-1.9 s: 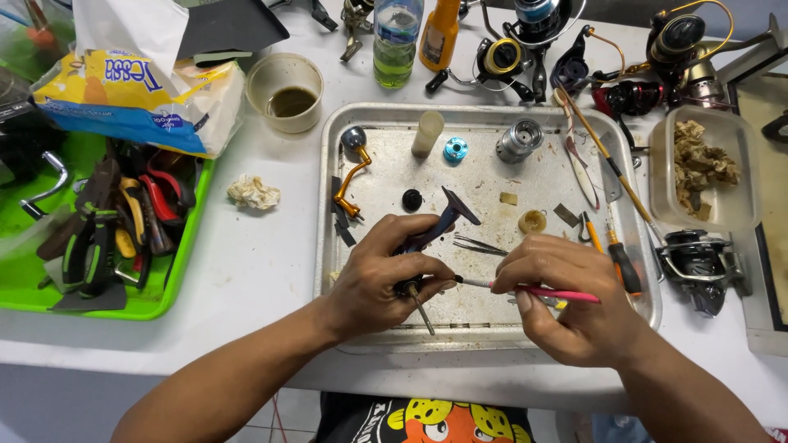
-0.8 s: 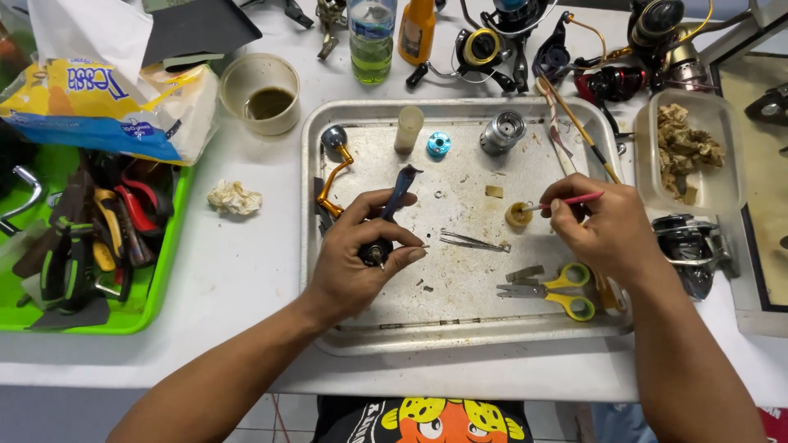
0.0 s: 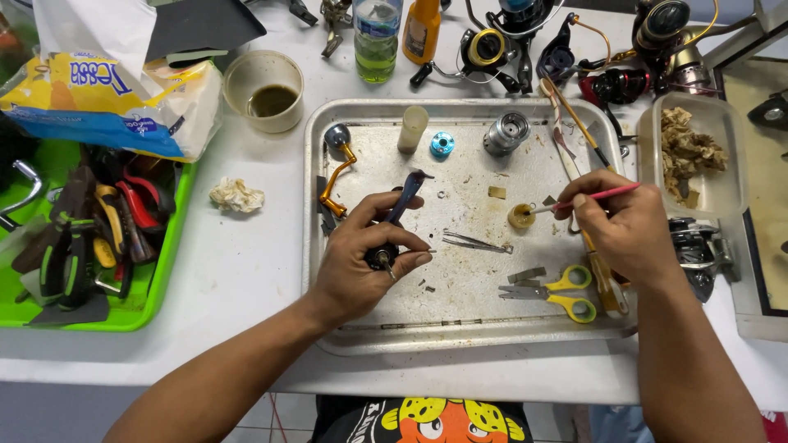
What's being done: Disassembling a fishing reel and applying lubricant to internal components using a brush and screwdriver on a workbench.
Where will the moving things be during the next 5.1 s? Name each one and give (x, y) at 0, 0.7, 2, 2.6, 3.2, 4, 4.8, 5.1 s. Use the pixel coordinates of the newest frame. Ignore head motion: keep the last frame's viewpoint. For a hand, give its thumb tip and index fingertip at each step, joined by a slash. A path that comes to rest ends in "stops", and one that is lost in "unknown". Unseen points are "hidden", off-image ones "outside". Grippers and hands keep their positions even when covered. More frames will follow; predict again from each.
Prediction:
dark blue fishing reel body: (389, 237) (393, 246) (395, 243) (394, 244) (398, 253) (394, 245) (391, 245) (385, 238)
pink-handled brush: (581, 199) (489, 256) (482, 288) (491, 291) (498, 283) (500, 299) (512, 303) (542, 218)
tiny metal screw: (432, 251) (442, 270) (441, 266) (441, 266) (446, 273) (443, 270) (438, 263) (431, 253)
left hand: (427, 259)/(426, 247) (437, 279)/(433, 264) (435, 276)/(432, 261) (436, 275)/(433, 261) (440, 273)/(438, 267) (438, 279)/(434, 263) (433, 270)/(430, 260) (427, 257)/(426, 250)
right hand: (578, 199)/(561, 200) (534, 250)/(517, 247) (525, 289)/(502, 279) (522, 295)/(500, 287) (525, 281)/(501, 276) (522, 301)/(502, 290) (536, 291)/(511, 293) (563, 248)/(543, 200)

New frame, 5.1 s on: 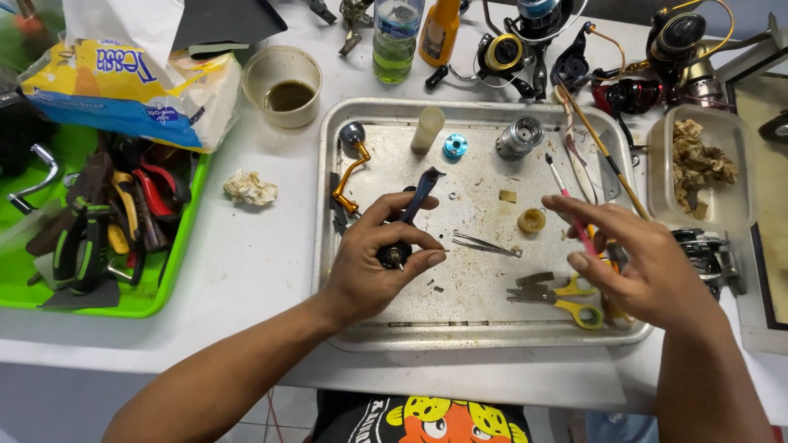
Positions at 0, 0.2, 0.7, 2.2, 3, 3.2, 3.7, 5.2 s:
dark blue fishing reel body: (399, 235) (398, 232) (396, 230) (390, 235) (399, 247) (399, 249) (401, 252) (431, 247)
pink-handled brush: (574, 214) (575, 232) (581, 251) (545, 251) stops
yellow screwdriver: (600, 244) (600, 244) (600, 244) (614, 267) (517, 296) (472, 288) (469, 284) (472, 310)
tiny metal screw: (445, 251) (444, 248) (444, 249) (438, 252) (446, 271) (443, 275) (443, 274) hidden
left hand: (440, 255)/(439, 248) (439, 253)/(437, 246) (437, 256)/(437, 245) (435, 263)/(432, 250) (445, 276)/(437, 265) (440, 276)/(435, 269) (441, 277)/(430, 268) (430, 259)/(417, 270)
right hand: (574, 251)/(555, 204) (591, 240)/(561, 212) (568, 259)/(570, 234) (594, 259)/(622, 270) (555, 275)/(510, 248) (546, 273)/(499, 251) (515, 281)/(489, 251) (470, 266)/(499, 263)

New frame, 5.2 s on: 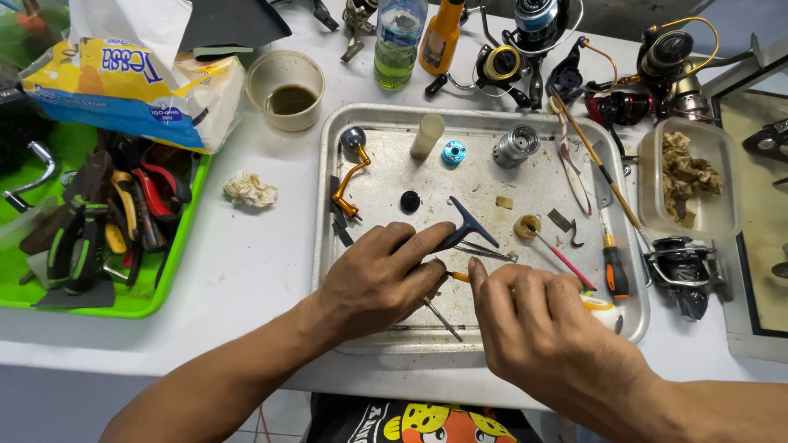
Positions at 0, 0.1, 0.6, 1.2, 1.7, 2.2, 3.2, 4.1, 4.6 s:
dark blue fishing reel body: (438, 249) (438, 248) (392, 240) (408, 225) (398, 225) (397, 238) stops
yellow screwdriver: (523, 293) (523, 292) (526, 273) (523, 262) (506, 248) (500, 268) (489, 271) stops
tiny metal screw: hidden hidden (452, 262) (455, 254) (435, 231) (420, 247) (408, 249) (411, 252) hidden
left hand: (437, 260)/(424, 271) (439, 259)/(423, 272) (435, 260)/(431, 242) (411, 231)/(432, 213) (423, 244)/(431, 203) (436, 270)/(437, 213) (440, 277)/(433, 206) (440, 271)/(435, 215) (440, 269)/(433, 205)
right hand: (478, 268)/(507, 265) (483, 270)/(501, 259) (554, 273)/(515, 244) (526, 271)/(516, 249) (517, 267)/(492, 223) (506, 289)/(510, 261) (494, 287)/(495, 262) (492, 281)/(485, 258) (487, 285)/(494, 261)

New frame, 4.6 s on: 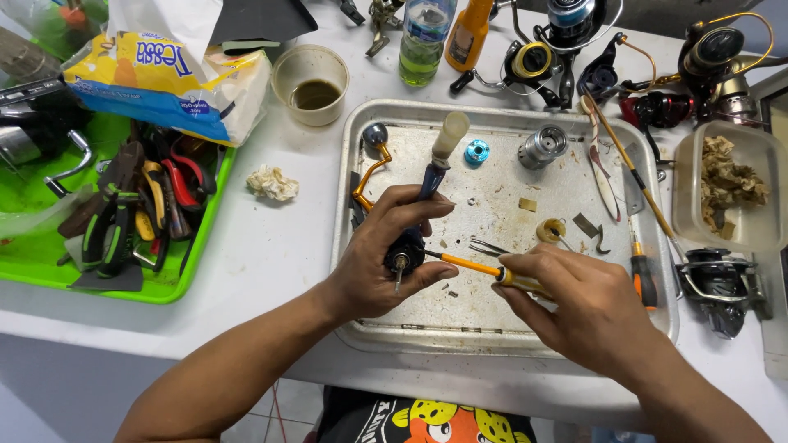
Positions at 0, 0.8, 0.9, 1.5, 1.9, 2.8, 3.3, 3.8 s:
yellow screwdriver: (501, 273) (503, 265) (503, 264) (508, 265) (515, 283) (514, 257) (515, 254) (509, 264)
left hand: (452, 271)/(448, 207) (448, 266)/(445, 202) (448, 265)/(444, 199) (448, 264)/(443, 194) (456, 273)/(457, 210) (449, 255)/(445, 191) (448, 252)/(444, 186) (448, 256)/(450, 199)
right hand: (501, 290)/(508, 265) (502, 283)/(518, 260) (505, 280)/(501, 253) (504, 279)/(501, 250) (506, 283)/(491, 293) (495, 258)/(494, 242) (497, 259)/(495, 241) (489, 272)/(494, 249)

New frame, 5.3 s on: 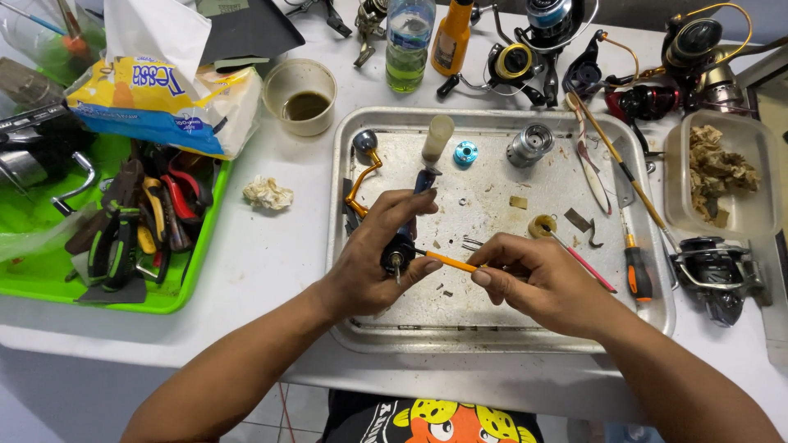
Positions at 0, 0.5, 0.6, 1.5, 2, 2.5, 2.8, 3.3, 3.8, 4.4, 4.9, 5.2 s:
dark blue fishing reel body: (403, 241) (391, 223) (395, 228) (401, 233) (400, 234) (408, 242) (411, 246) (403, 241) (403, 241) (421, 265) stops
pink-handled brush: (580, 258) hidden hidden hidden (580, 260) (594, 205) (621, 194) (583, 206) (579, 209) (582, 243) (497, 244) (493, 246)
yellow screwdriver: (480, 271) (501, 250) (498, 257) (479, 287) (480, 278) stops
left hand: (436, 260)/(432, 195) (409, 245)/(403, 155) (411, 254)/(410, 161) (412, 254)/(422, 174) (419, 256)/(421, 235) (428, 266)/(428, 219) (410, 241)/(423, 213) (386, 214)/(409, 204) (385, 214)/(407, 204) (389, 244)/(437, 221) (390, 239)/(441, 217) (391, 237)/(440, 215)
right hand: (475, 274)/(467, 272) (507, 264)/(494, 247) (505, 276)/(495, 258) (485, 286)/(505, 278) (573, 255)/(580, 256) (596, 214)/(582, 203) (609, 201)/(594, 193) (569, 215)/(561, 209) (568, 217)/(560, 214) (559, 250)/(544, 238) (481, 248)/(465, 241) (473, 250)/(460, 242)

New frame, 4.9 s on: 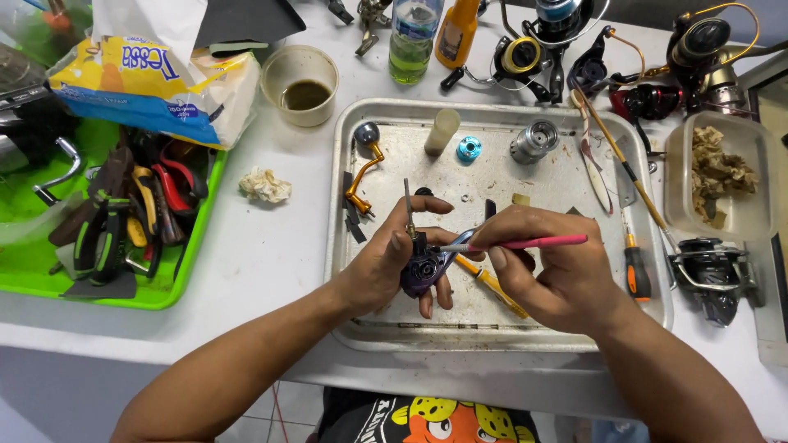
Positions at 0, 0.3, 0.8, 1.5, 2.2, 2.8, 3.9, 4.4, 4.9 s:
pink-handled brush: (511, 245) (507, 247) (507, 246) (506, 255) (505, 257) (503, 258) (499, 262) (510, 260) (511, 260)
left hand: (399, 237)/(448, 215) (400, 235)/(447, 212) (403, 240)/(449, 215) (401, 232)/(451, 215) (406, 243)/(453, 218) (406, 243)/(454, 216) (412, 248)/(455, 222) (399, 239)/(454, 216) (397, 237)/(459, 219)
right hand: (494, 249)/(477, 241) (486, 250)/(471, 242) (488, 250)/(472, 243) (491, 257)/(470, 250) (489, 256)/(470, 251) (485, 256)/(468, 251) (477, 261)/(466, 255) (495, 259)/(476, 254) (489, 261)/(471, 258)

